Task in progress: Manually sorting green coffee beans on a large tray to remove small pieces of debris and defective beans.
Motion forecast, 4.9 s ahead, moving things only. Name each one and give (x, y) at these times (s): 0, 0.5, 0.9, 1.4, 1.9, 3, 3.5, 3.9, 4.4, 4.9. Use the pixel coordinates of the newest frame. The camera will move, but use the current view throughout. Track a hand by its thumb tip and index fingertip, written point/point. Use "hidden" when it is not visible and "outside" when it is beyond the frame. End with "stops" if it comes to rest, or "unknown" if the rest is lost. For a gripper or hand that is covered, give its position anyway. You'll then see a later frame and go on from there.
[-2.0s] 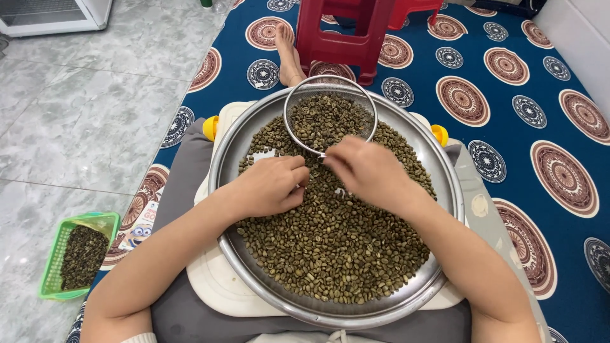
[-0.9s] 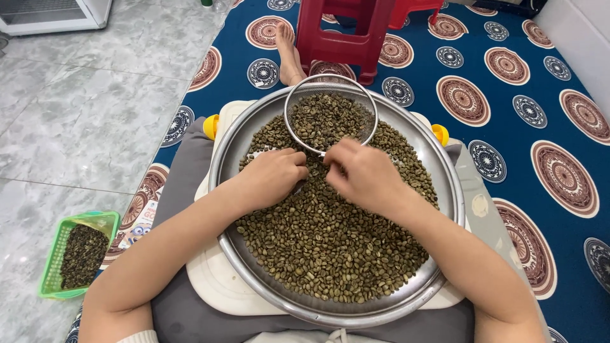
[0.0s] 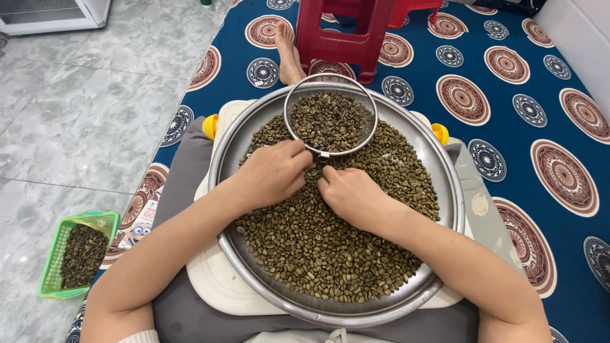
left hand: (298, 168)/(303, 162) (289, 139)/(289, 134) (279, 156)/(280, 155) (291, 161)/(293, 160) (290, 158)/(288, 157) (297, 166)/(295, 163) (293, 172)/(295, 170) (289, 177)/(296, 176) (307, 178)/(316, 179) (306, 182)/(307, 182)
right hand: (330, 185)/(332, 184) (327, 193)/(328, 192) (356, 127)/(346, 120) (323, 159)/(317, 156) (318, 173)/(318, 173) (332, 171)/(331, 173) (343, 186)/(342, 184) (338, 186)/(338, 187) (347, 146)/(348, 132) (328, 187)/(325, 187)

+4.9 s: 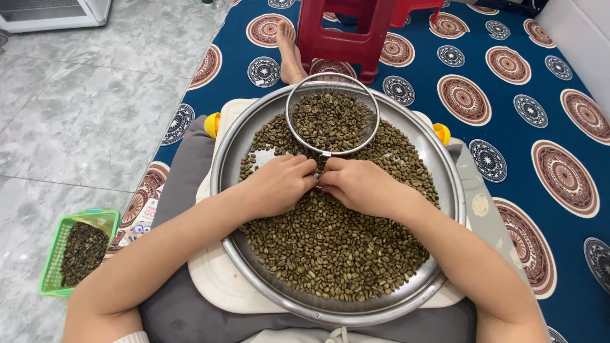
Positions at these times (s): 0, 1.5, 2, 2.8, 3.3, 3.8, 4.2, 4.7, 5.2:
left hand: (306, 181)/(308, 181) (299, 142)/(298, 141) (287, 183)/(286, 181) (293, 180)/(290, 174) (304, 139)/(298, 139) (283, 160)/(279, 161) (283, 163)/(284, 166) (283, 162)/(284, 156) (280, 128)/(299, 118)
right hand: (329, 187)/(326, 186) (329, 177)/(322, 173) (324, 180)/(326, 179) (346, 140)/(342, 134) (322, 175)/(312, 172) (317, 177)/(318, 176) (346, 136)/(345, 125) (322, 161)/(319, 155) (317, 175)/(311, 172)

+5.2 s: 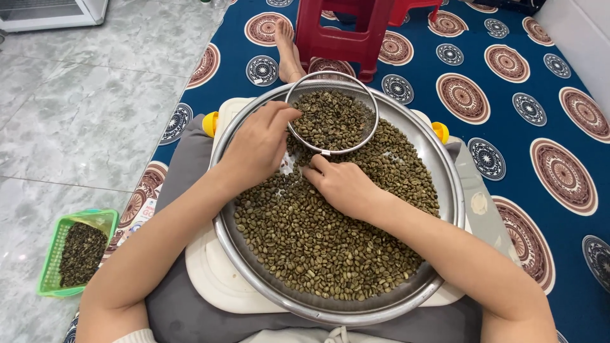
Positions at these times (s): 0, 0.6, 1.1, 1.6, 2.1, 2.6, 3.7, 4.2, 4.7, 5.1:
left hand: (280, 127)/(299, 117) (283, 163)/(283, 163) (298, 138)/(294, 138) (286, 137)/(282, 132) (288, 154)/(284, 155) (291, 149)/(290, 148) (286, 172)/(283, 174) (289, 167)/(287, 163) (282, 156)/(281, 156) (268, 172)/(268, 174)
right hand: (317, 174)/(311, 171) (314, 176)/(319, 178) (343, 136)/(344, 132) (340, 138)/(339, 135) (321, 157)/(319, 154) (320, 173)/(308, 159) (316, 169)/(308, 165) (310, 169)/(303, 164) (315, 141)/(312, 141) (292, 166)/(295, 168)

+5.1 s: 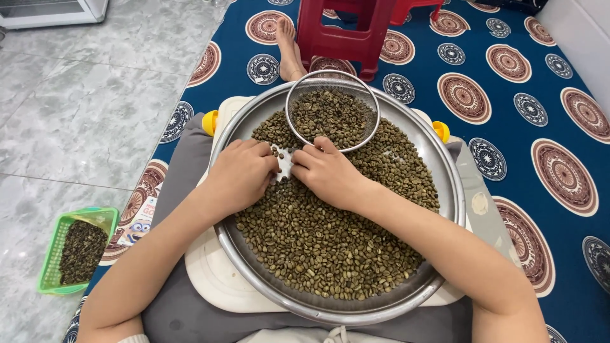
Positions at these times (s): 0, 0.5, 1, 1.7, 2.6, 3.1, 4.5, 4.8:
small round metal mesh sieve: (333, 111) (333, 111) (333, 111) (333, 111) (333, 111) (333, 111) (320, 108) (320, 109)
left hand: (270, 171)/(270, 173) (280, 179)/(279, 181) (287, 175)/(279, 173) (276, 177)/(275, 177) (292, 151)/(287, 153) (281, 159)/(280, 160) (306, 136)/(300, 137) (307, 149)/(303, 144)
right hand: (293, 165)/(297, 167) (290, 169)/(298, 174) (302, 160)/(303, 158) (296, 175)/(297, 177) (300, 174)/(304, 175) (295, 177)/(301, 177) (360, 122)/(364, 101) (376, 136)/(379, 119)

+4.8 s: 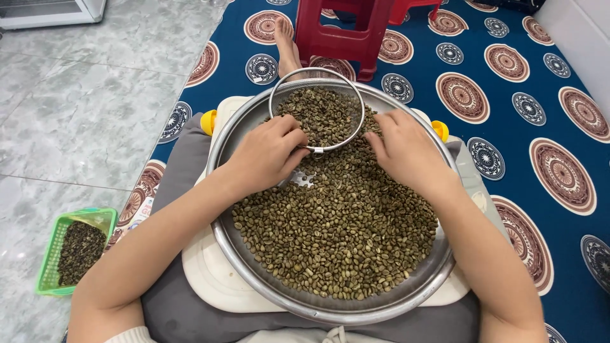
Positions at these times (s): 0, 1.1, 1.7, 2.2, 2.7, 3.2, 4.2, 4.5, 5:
left hand: (304, 148)/(301, 143) (331, 249)/(334, 186) (307, 224)/(311, 165) (301, 183)/(308, 174) (298, 165)/(330, 159) (302, 169)/(321, 167) (308, 169)/(323, 167) stops
right hand: (373, 135)/(377, 118) (323, 229)/(330, 178) (340, 200)/(347, 158) (350, 175)/(357, 173) (375, 172)/(378, 168) (346, 172)/(350, 169) (356, 145)/(353, 141) (353, 167)/(354, 168) (348, 168)/(356, 170)

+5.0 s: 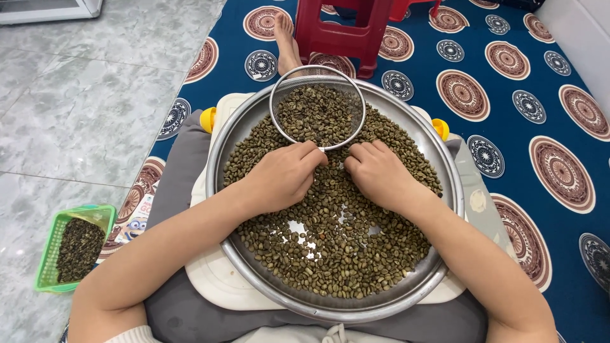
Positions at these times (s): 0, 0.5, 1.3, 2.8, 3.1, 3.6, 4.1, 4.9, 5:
left hand: (308, 164)/(321, 163) (313, 166)/(320, 167) (316, 186)/(317, 179) (313, 184)/(312, 182) (316, 181)/(310, 179) (314, 180)/(317, 170) (306, 139)/(308, 133) (313, 177)/(312, 171) (314, 180)/(313, 171)
right hand: (348, 164)/(356, 166) (348, 168)/(355, 167) (349, 172)/(352, 172) (345, 187)/(340, 186) (343, 184)/(339, 185) (336, 179)/(336, 181) (330, 175)/(328, 177) (339, 162)/(337, 162) (340, 169)/(338, 167)

